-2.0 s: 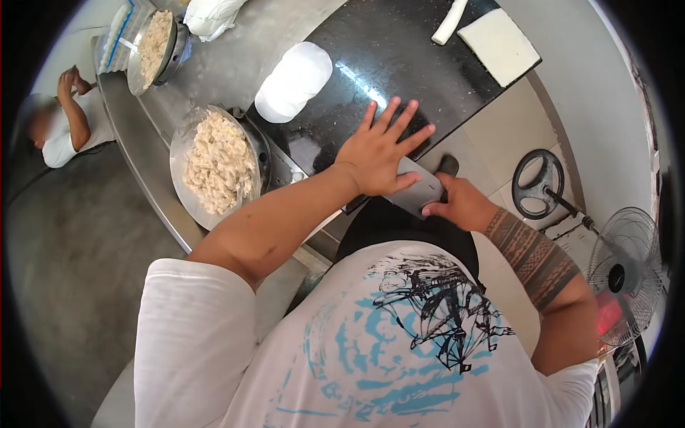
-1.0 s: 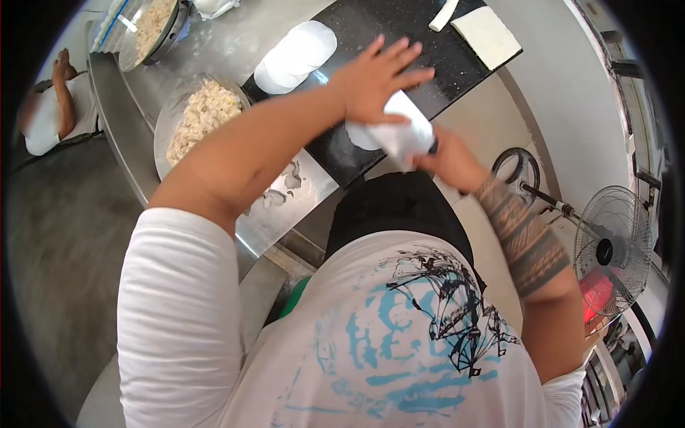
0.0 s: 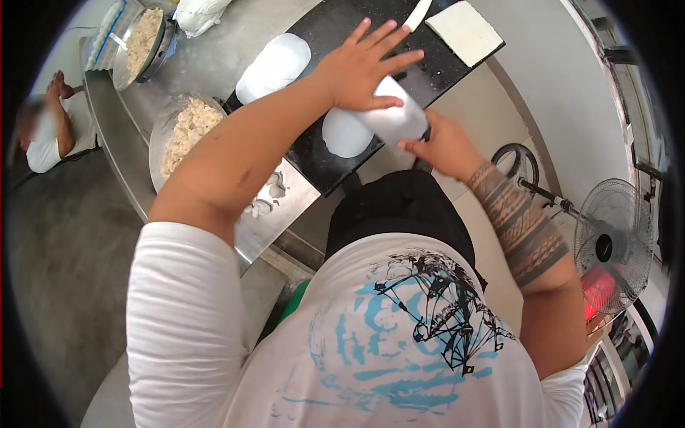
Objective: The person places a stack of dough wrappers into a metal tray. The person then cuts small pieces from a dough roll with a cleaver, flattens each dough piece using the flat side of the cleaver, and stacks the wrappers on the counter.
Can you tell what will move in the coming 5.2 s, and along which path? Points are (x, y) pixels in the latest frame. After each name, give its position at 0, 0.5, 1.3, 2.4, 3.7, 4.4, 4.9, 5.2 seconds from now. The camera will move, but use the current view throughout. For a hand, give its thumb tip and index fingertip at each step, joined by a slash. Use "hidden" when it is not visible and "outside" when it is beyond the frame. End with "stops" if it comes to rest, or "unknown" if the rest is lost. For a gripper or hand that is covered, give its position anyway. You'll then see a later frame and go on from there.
steel cleaver with black handle: (394, 113) (395, 89) (391, 152) (349, 52) (478, 154) (369, 154) (383, 149) (390, 166)
thin white dough roll: (417, 13) (417, 13) (417, 13) (342, 29) (426, 13) stops
white dough piece / round wrapper: (347, 132) (347, 132) (388, 93) (309, 37) stops
white dough piece / round wrapper: hidden hidden hidden (320, 59) hidden hidden (352, 132) (352, 132)
left hand: (400, 106)/(423, 59) (381, 49)/(375, 27) (375, 76)/(381, 55) (328, 63)/(318, 54) (396, 134)/(385, 92) (373, 132)/(380, 81) (385, 131)/(394, 82) (395, 145)/(414, 97)
right hand: (404, 150)/(415, 129) (411, 125)/(424, 112) (409, 185)/(421, 173) (412, 88)/(416, 77) (470, 193)/(472, 196) (389, 177)/(390, 158) (400, 169)/(406, 144) (402, 182)/(410, 160)

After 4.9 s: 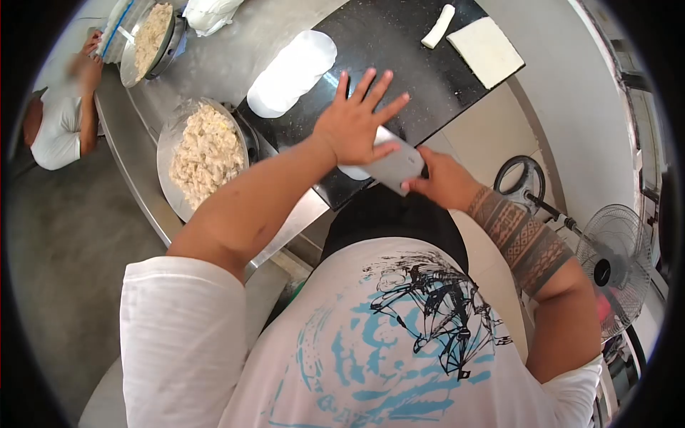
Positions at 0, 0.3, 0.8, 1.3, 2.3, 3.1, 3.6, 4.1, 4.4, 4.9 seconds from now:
steel cleaver with black handle: (393, 162) (399, 179) (401, 158) (404, 147) (413, 120) (414, 139) (391, 135) (411, 148) (446, 117) (388, 48)
thin white dough roll: (439, 27) (439, 27) (439, 27) (439, 27) (439, 27) (439, 27) (439, 27) (439, 27) (439, 27) (382, 36)
white dough piece / round wrapper: (354, 171) (354, 171) (354, 171) (354, 171) (354, 171) (354, 171) (360, 161) (346, 31) (305, 49) (341, 28)
left hand: (395, 144)/(409, 96) (405, 158)/(427, 111) (410, 150)/(438, 106) (411, 136)/(439, 94) (419, 112)/(444, 69) (403, 88)/(391, 80) (350, 122)/(356, 103) (326, 23)/(324, 3) (306, 45)/(296, 28) (370, 74)/(358, 62)
right hand: (408, 183)/(416, 157) (409, 195)/(419, 173) (408, 185)/(418, 164) (408, 178)/(418, 157) (418, 155)/(429, 139) (429, 184)/(440, 171) (404, 175)/(417, 164) (428, 192)/(437, 180) (464, 173)/(468, 162) (449, 92)/(453, 83)

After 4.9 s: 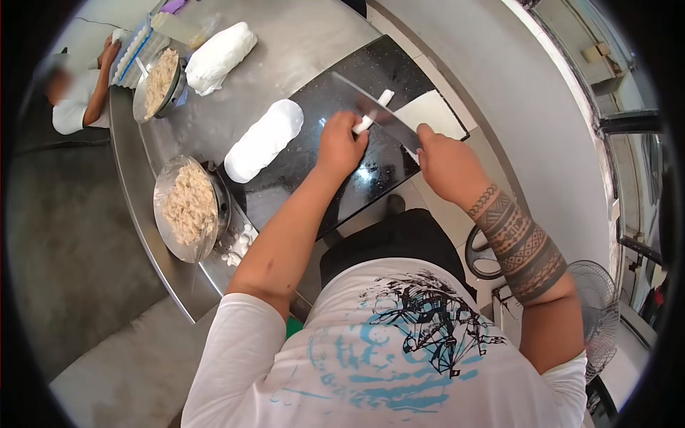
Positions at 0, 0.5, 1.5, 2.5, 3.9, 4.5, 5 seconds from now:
steel cleaver with black handle: (382, 116) (427, 82) (464, 227) (398, 199) (390, 209) (381, 214) (396, 202)
thin white dough roll: (379, 106) (429, 92) stops
white dough piece / round wrapper: (361, 126) (326, 141) hidden (360, 198) stops
left hand: (368, 133)/(359, 122) (331, 149)/(327, 138) (406, 208)/(413, 167) (401, 181)/(417, 146) (403, 198)/(432, 168) (391, 197)/(415, 162) (383, 161)/(369, 160)
right hand: (425, 151)/(429, 144) (447, 144)/(448, 145) (456, 260)/(457, 260) (407, 217)/(415, 197) (396, 226)/(406, 211) (385, 233)/(395, 217) (410, 235)/(421, 224)

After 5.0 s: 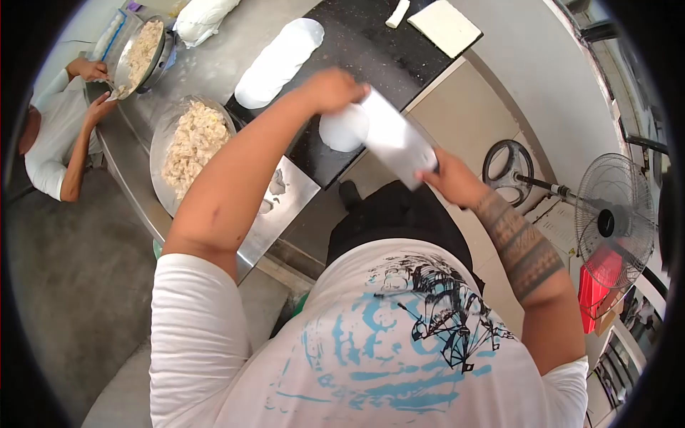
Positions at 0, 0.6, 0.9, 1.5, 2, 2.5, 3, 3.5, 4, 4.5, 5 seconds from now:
steel cleaver with black handle: (394, 137) (353, 157) (390, 122) (394, 29) (364, 52) (450, 98) (456, 138) (408, 118) (398, 160) (381, 143) (382, 122)
thin white dough roll: (397, 14) (397, 14) (397, 14) (348, 28) (348, 40) (398, 20) stops
white dough piece / round wrapper: (342, 128) (348, 102) (328, 20) (325, 25) stops
white dough piece / round wrapper: hidden hidden hidden hidden (333, 63) (327, 156) (336, 143) (345, 131) stops
left hand: (369, 91)/(353, 95) (345, 78)/(344, 69) (300, 14)/(302, 1) (351, 41)/(340, 30) (338, 64)/(327, 57) (326, 157)/(326, 147) (398, 126)/(389, 85) (362, 87)/(331, 52) (402, 151)/(412, 102) (385, 135)/(397, 86) (387, 117)/(404, 70)
right hand: (418, 170)/(427, 158) (374, 178)/(385, 162) (414, 162)/(422, 153) (426, 80)/(431, 70) (425, 83)/(423, 74) (458, 128)/(452, 138) (461, 176)/(464, 175) (430, 157)/(433, 148) (414, 184)/(416, 162) (397, 166)/(404, 142) (393, 153)/(404, 134)

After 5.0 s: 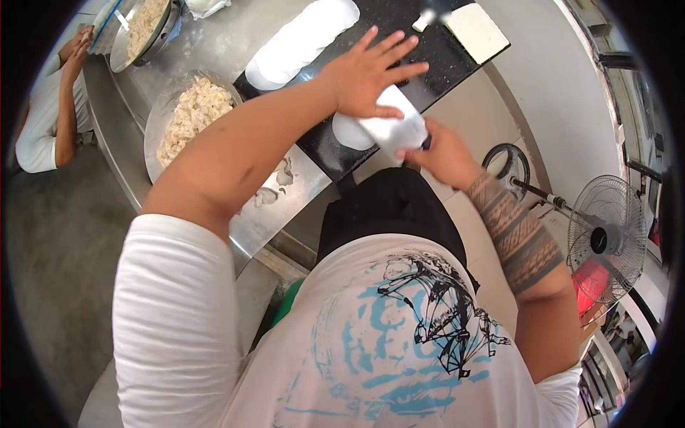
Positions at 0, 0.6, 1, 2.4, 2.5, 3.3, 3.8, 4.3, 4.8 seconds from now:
steel cleaver with black handle: (393, 123) (388, 156) (399, 113) (365, 141) (374, 141) (364, 37) outside (472, 128) (494, 160)
thin white dough roll: (424, 20) (424, 20) (424, 20) (424, 20) (424, 20) (335, 46) (424, 26) stops
white dough piece / round wrapper: (352, 129) (352, 129) (352, 129) (384, 42) outside (366, 0) stops
white dough piece / round wrapper: hidden hidden hidden hidden hidden (323, 62) (295, 69) (357, 133) hidden
left hand: (399, 119)/(425, 71) (397, 139)/(425, 95) (407, 106)/(433, 60) (373, 28)/(371, 8) outside (334, 64)/(320, 52) (307, 76)/(299, 62) (356, 142)/(355, 127) (421, 147)/(425, 94)
right hand: (401, 157)/(414, 137) (398, 180)/(411, 160) (406, 152)/(418, 133) (394, 180)/(406, 173) (408, 181)/(420, 175) (446, 91)/(445, 80) (461, 57)/(465, 59) (470, 159)/(467, 167) (488, 199)/(487, 202)

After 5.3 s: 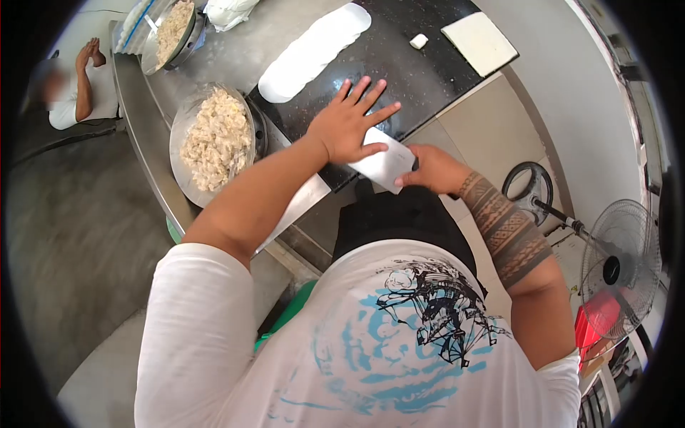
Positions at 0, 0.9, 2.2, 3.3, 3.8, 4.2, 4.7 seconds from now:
steel cleaver with black handle: (384, 160) (403, 162) (408, 126) (449, 106) (403, 148) (485, 29) (453, 95)
thin white dough roll: (418, 42) (418, 42) (418, 42) (418, 42) (418, 42) (418, 42) (302, 134)
white dough piece / round wrapper: hidden hidden (359, 135) (373, 121) (386, 6) (330, 28) (330, 28)
left hand: (386, 140)/(395, 93) (407, 154)/(431, 112) (411, 117)/(437, 76) (367, 109)/(367, 98) outside (379, 49)/(375, 31) (313, 136)/(317, 124)
right hand: (402, 183)/(403, 166) (411, 189)/(424, 169) (411, 162)/(423, 145) (451, 154)/(462, 148) (422, 193)/(434, 183) (503, 95)/(501, 99) (461, 134)/(460, 138)

